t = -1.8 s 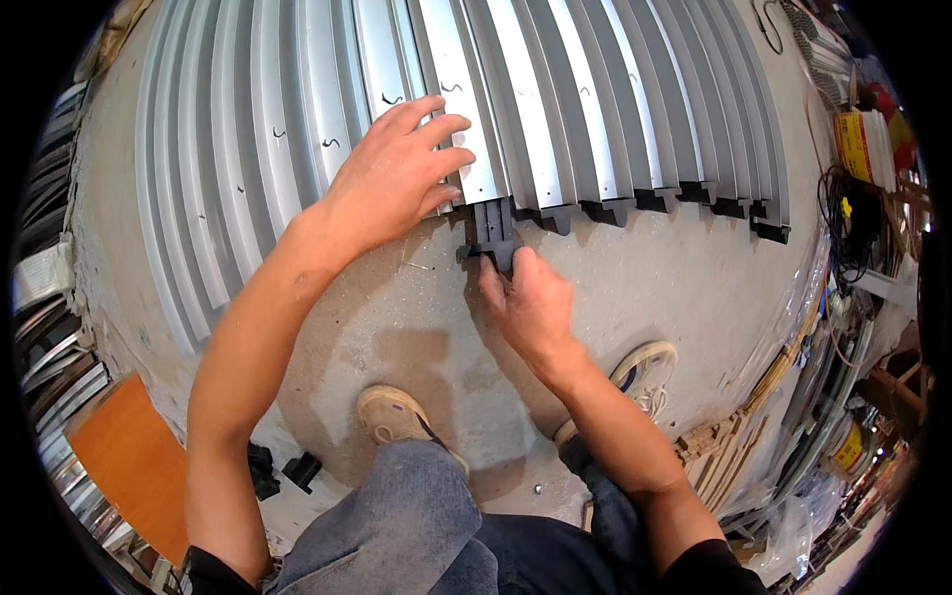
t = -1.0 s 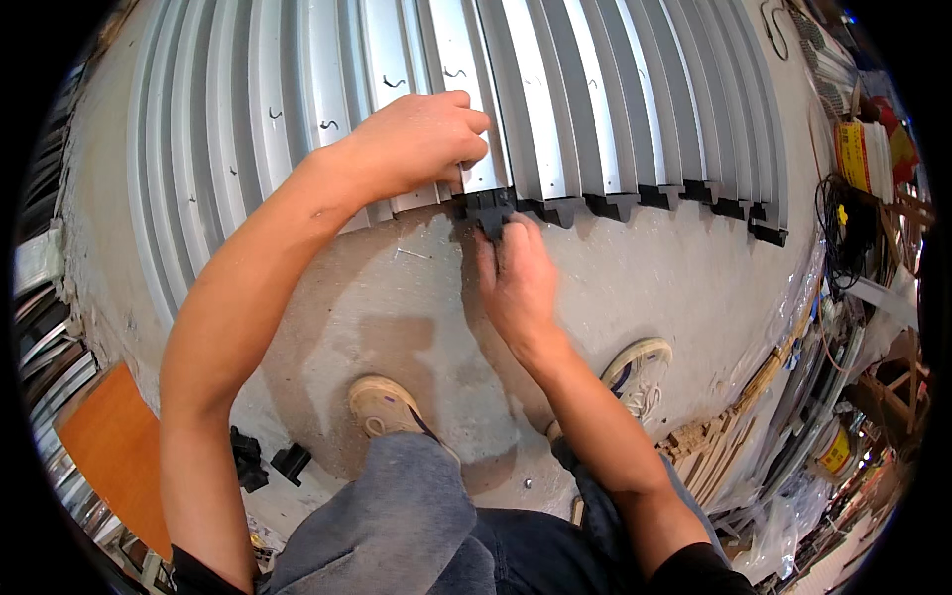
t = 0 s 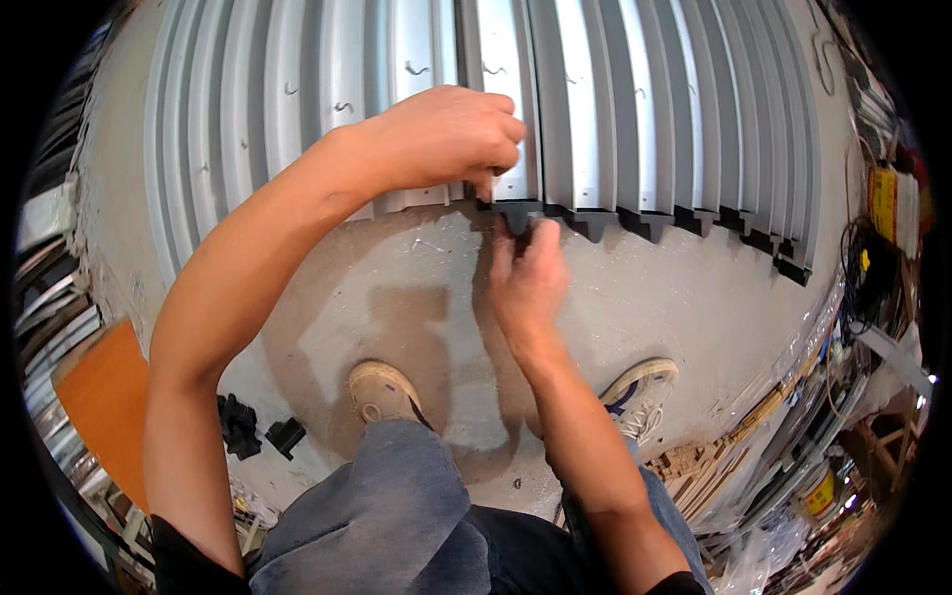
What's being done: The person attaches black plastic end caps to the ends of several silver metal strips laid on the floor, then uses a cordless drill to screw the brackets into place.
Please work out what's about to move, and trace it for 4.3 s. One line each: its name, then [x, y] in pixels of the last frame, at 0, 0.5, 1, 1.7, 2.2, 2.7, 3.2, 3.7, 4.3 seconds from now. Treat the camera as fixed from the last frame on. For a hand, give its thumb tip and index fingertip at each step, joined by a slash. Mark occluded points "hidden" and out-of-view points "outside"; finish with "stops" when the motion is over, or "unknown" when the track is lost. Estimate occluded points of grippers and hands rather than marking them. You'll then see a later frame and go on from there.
black plastic end cap: [284, 436] [284, 422] [284, 408] [448, 268] [433, 240] [441, 232] [440, 222] [439, 228] [445, 223]
silver metal strip: [416, 67] [416, 67] [416, 67] [416, 67] [435, 71] [434, 69] [433, 75] [432, 79] [437, 83]
left hand: [474, 187]/[476, 168] [385, 260]/[372, 230] [296, 417]/[280, 410] [398, 282]/[398, 256] [389, 167]/[399, 169] [387, 164]/[393, 166] [384, 167]/[391, 171] [386, 169]/[394, 171] [381, 169]/[380, 162]
right hand: [496, 229]/[520, 233] [506, 239]/[528, 253] [404, 367]/[431, 357] [447, 295]/[480, 265] [432, 263]/[464, 236] [437, 254]/[472, 224] [426, 253]/[455, 239] [431, 250]/[455, 244] [424, 239]/[454, 250]

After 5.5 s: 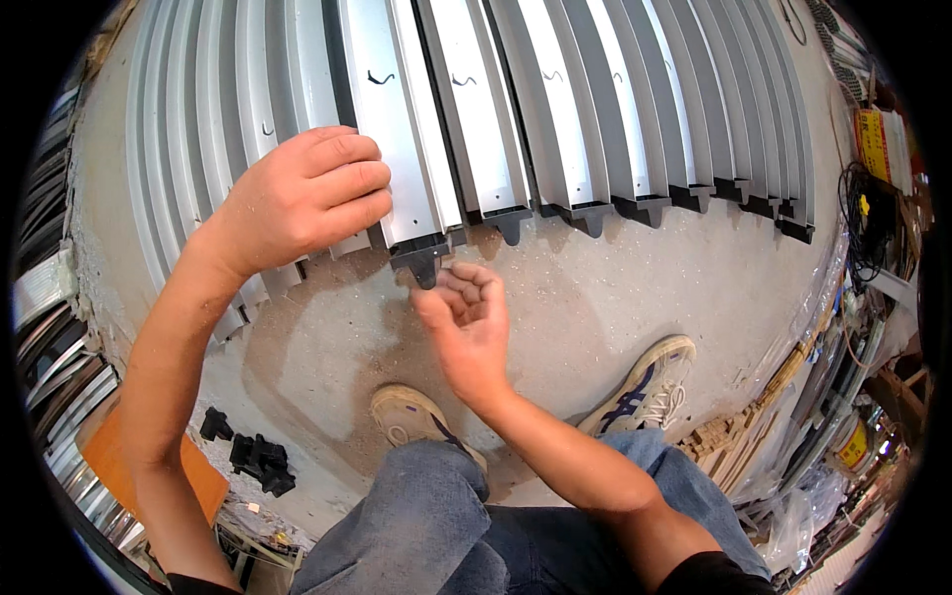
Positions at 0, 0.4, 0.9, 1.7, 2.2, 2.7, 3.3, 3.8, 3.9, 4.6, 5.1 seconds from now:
black plastic end cap: [421, 260] [420, 252] [425, 257] [431, 234] [440, 232] stops
black plastic end cap: hidden hidden hidden hidden [264, 451] [275, 411] [406, 367] [387, 281] [382, 279] [370, 260] [365, 254]
silver metal strip: [393, 101] [387, 79] [393, 73] [396, 82] [410, 64] stops
silver metal strip: [323, 94] [323, 94] [323, 94] [323, 94] [323, 94] [323, 94] [323, 94] [348, 91] [349, 89] [346, 99] [343, 85]
left hand: [355, 209]/[372, 193] [339, 159]/[324, 89] [381, 61]/[385, 83] [403, 159]/[401, 127] [294, 443]/[262, 456] [267, 415]/[272, 418] [412, 340]/[411, 306] [345, 183]/[333, 123] [342, 183]/[338, 125] [340, 185]/[340, 132] [325, 210]/[307, 167]
right hand: [424, 290]/[441, 268] [419, 263]/[424, 238] [403, 283]/[425, 232] [417, 267]/[450, 226] [440, 313]/[444, 291] [397, 360]/[395, 323] [439, 378]/[419, 333] [391, 308]/[426, 278] [384, 300]/[421, 274] [380, 276]/[403, 286] [387, 272]/[401, 270]

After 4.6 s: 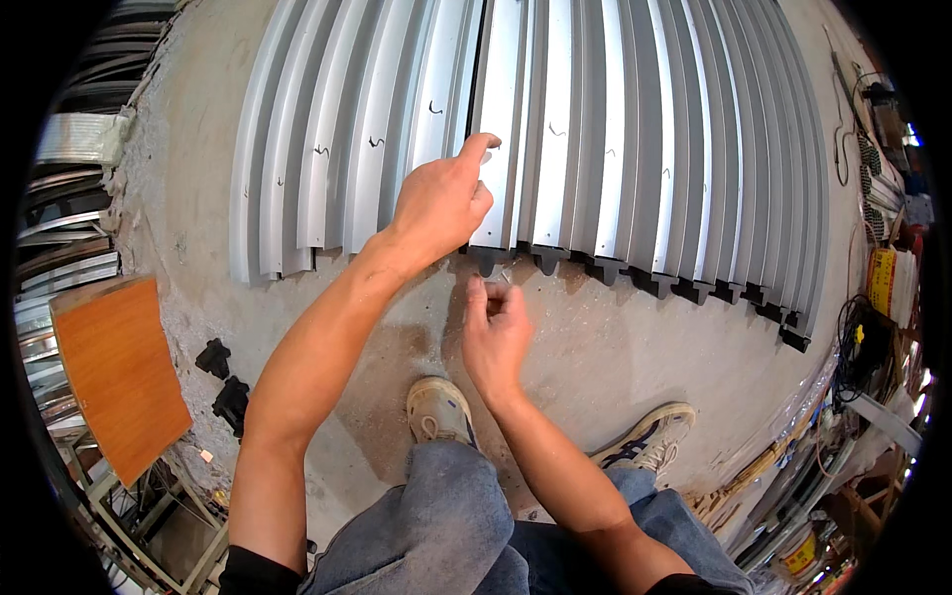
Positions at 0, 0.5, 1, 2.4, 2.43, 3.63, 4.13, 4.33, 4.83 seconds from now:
black plastic end cap: hidden hidden [239, 394] [424, 266] [425, 266] [420, 248] [428, 243] stops
silver metal strip: [440, 101] [440, 101] [440, 101] [457, 105] [457, 105] [438, 105] [403, 105] stops
left hand: [474, 187]/[488, 144] [458, 202]/[453, 159] [245, 393]/[217, 400] [420, 178]/[426, 113] [421, 178]/[427, 112] [397, 185]/[390, 119] [336, 315]/[313, 260] [291, 415]/[268, 382] [234, 366]/[207, 362]
right hand: [472, 278]/[487, 293] [475, 277]/[483, 280] [470, 307]/[476, 308] [425, 299]/[451, 270] [425, 300]/[451, 270] [395, 279]/[422, 252] [416, 283]/[415, 266] [412, 272]/[421, 262] [461, 262]/[470, 257]

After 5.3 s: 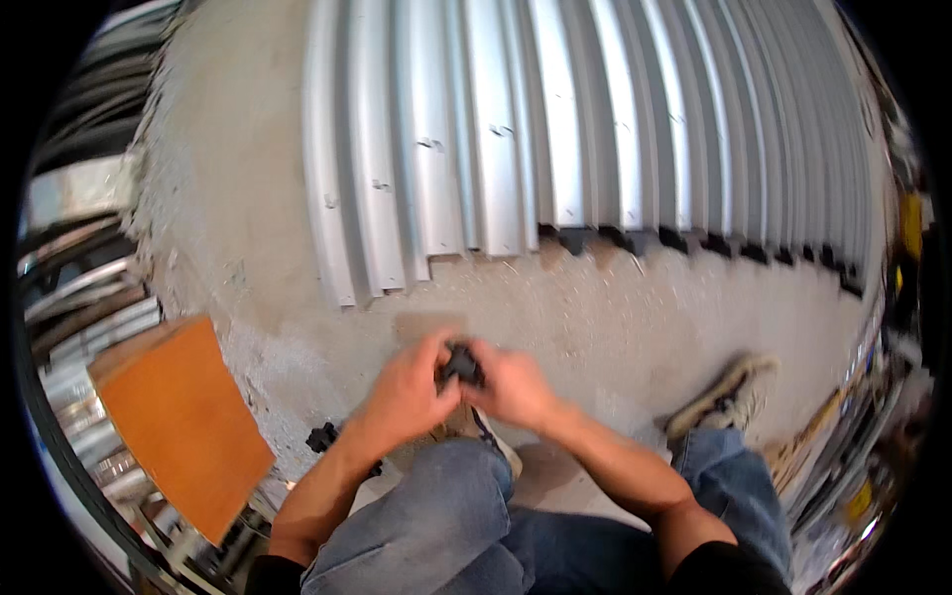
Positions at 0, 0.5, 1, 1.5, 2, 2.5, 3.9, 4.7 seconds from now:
black plastic end cap: [460, 364] [497, 291] [504, 292] [504, 274] [501, 272] [495, 280] stops
black plastic end cap: hidden hidden hidden hidden hidden [369, 455] [411, 353] [455, 331]
silver metal strip: [498, 122] [487, 101] [490, 104] [492, 110] [487, 116] [478, 121] stops
left hand: [450, 382]/[452, 340] [484, 176]/[479, 124] [479, 173]/[488, 122] [482, 172]/[491, 121] [484, 178]/[485, 127] [354, 451]/[311, 453] [382, 387]/[367, 337] [473, 363]/[441, 342]
right hand: [459, 392]/[466, 350] [486, 312]/[523, 290] [493, 317]/[524, 291] [500, 288]/[529, 280] [496, 285]/[517, 272] [484, 331]/[489, 328] [420, 368]/[419, 324] [458, 358]/[477, 296]

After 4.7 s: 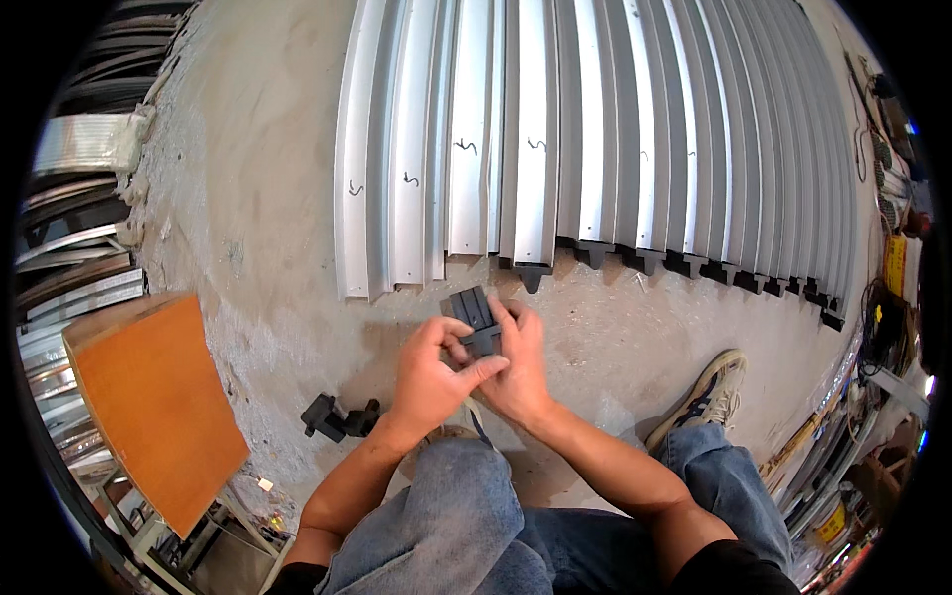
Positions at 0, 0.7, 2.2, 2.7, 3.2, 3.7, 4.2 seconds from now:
black plastic end cap: [476, 323] [464, 292] [467, 270] [456, 272] [469, 262] stops
black plastic end cap: [361, 419] hidden hidden hidden hidden [402, 449] [404, 381]
silver metal strip: [415, 137] [415, 137] [407, 152] [412, 154] [417, 157] stops
silver metal strip: [360, 146] [360, 146] [356, 139] [349, 157] [343, 174] [338, 190] [338, 190]
left hand: [490, 357]/[461, 332] [451, 209]/[465, 153] [403, 221]/[390, 189] unknown
right hand: [471, 352]/[500, 292] [442, 311]/[481, 291] [456, 286]/[476, 278] [433, 293]/[449, 274] [440, 324]/[451, 309] [454, 356]/[465, 346] [428, 407]/[416, 363]

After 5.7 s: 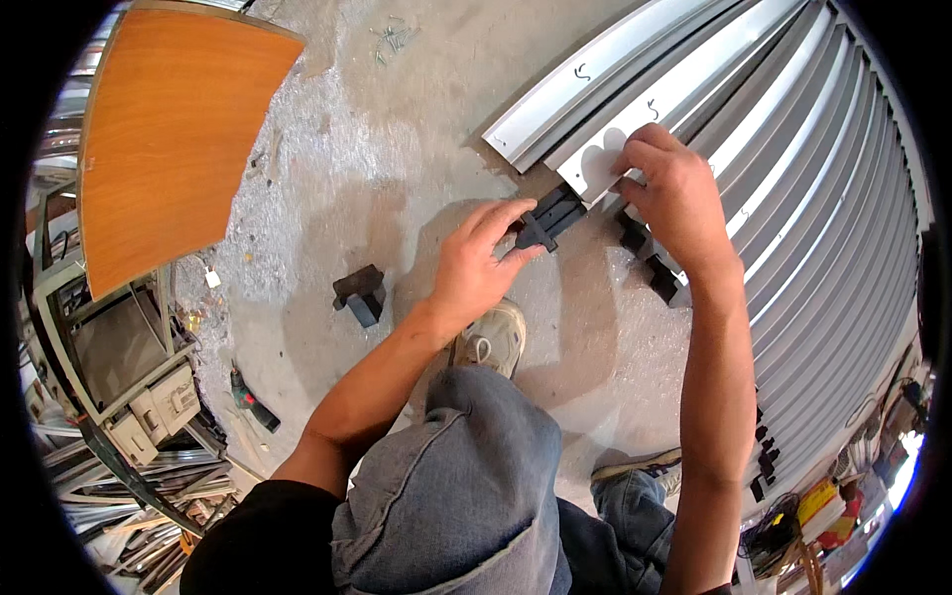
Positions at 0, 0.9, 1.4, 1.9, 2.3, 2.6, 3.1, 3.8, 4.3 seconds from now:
black plastic end cap: [549, 219] [549, 217] [568, 203] stops
black plastic end cap: [359, 295] [359, 295] [359, 295] [359, 295] [377, 286] [491, 299] [440, 220] [469, 170] [485, 177]
silver metal strip: [677, 92] [666, 115] [665, 121] [661, 118] [668, 85] stops
silver metal strip: [598, 74] [598, 74] [598, 74] [598, 74] [598, 74] [598, 74] [598, 74] [609, 52] [614, 48]
left hand: [534, 251]/[530, 201] [539, 248]/[531, 200] [569, 223]/[548, 173] [526, 270]/[495, 197] [394, 303]/[354, 270] [477, 317]/[459, 263] [455, 250]/[421, 212] [481, 195]/[443, 177] [490, 205]/[458, 189]
right hand: [622, 181]/[624, 166] [626, 189]/[627, 175] [627, 187]/[629, 174] [622, 203]/[621, 178] [558, 276]/[561, 250] [512, 306]/[495, 263] [555, 158]/[530, 128] [547, 139]/[545, 124] [553, 144]/[553, 130]

